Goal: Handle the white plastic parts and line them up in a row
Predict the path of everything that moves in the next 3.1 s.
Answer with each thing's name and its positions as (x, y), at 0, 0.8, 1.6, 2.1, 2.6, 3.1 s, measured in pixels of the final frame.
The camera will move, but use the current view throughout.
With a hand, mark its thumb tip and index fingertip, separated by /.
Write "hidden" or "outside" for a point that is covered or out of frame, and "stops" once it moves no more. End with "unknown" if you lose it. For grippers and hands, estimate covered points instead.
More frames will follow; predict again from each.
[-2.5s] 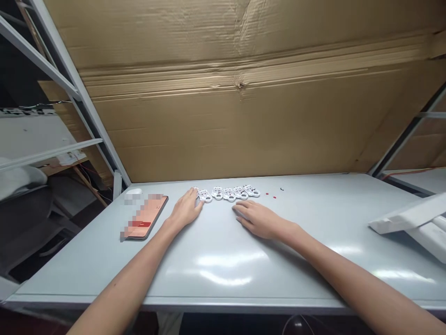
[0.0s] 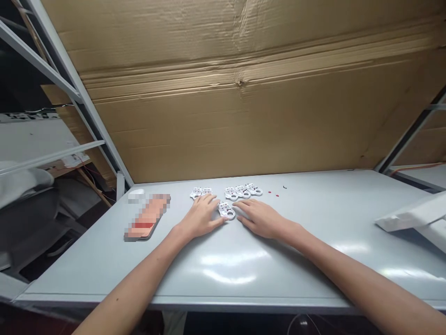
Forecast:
tiny dark screw: hidden hidden (240, 196) (248, 188) (256, 181) (269, 189)
left hand: (227, 218)/(224, 205) (232, 222)/(234, 211) (231, 221)/(232, 209) stops
right hand: (239, 215)/(232, 209) (238, 212)/(234, 218) (240, 198)/(237, 193) (241, 196)/(237, 195) (255, 181)/(254, 181) (275, 189)/(269, 191)

